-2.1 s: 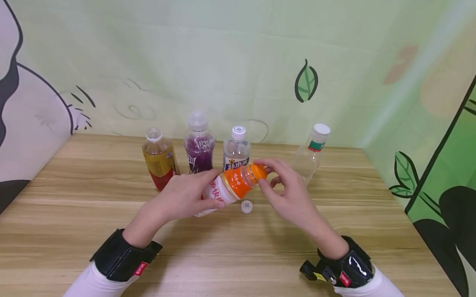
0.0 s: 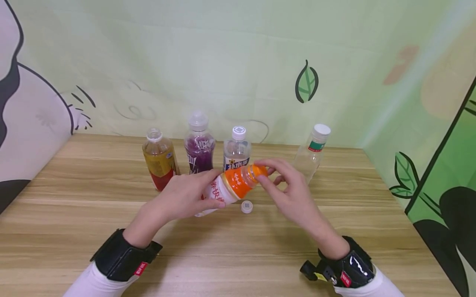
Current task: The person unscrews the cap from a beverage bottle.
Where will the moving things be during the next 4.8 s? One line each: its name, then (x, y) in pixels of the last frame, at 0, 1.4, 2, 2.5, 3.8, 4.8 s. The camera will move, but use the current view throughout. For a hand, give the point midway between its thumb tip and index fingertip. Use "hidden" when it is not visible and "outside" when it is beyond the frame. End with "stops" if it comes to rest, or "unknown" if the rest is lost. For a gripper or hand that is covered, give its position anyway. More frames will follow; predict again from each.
orange-and-white labeled bottle: (225, 189) (221, 186) (221, 187) (221, 187) (228, 193) (243, 182)
orange bottle cap: (261, 172) (265, 167) (259, 183) (261, 203) (260, 208) (260, 208)
left hand: (222, 187) (220, 185) (219, 186) (219, 185) (227, 192) (232, 182)
right hand: (252, 169) (258, 166) (253, 181) (253, 199) (238, 191) (244, 179)

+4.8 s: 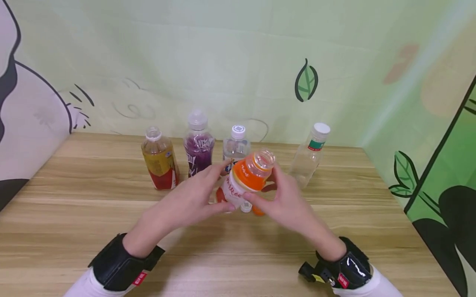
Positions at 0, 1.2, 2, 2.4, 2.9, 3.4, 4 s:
orange-and-white labeled bottle: (242, 181) (264, 172) (267, 168) stops
left hand: (231, 181) (202, 147) (208, 152) (209, 153) (207, 151) stops
right hand: (244, 178) (261, 166) (266, 162) (265, 158) (264, 162) (263, 167) (264, 169)

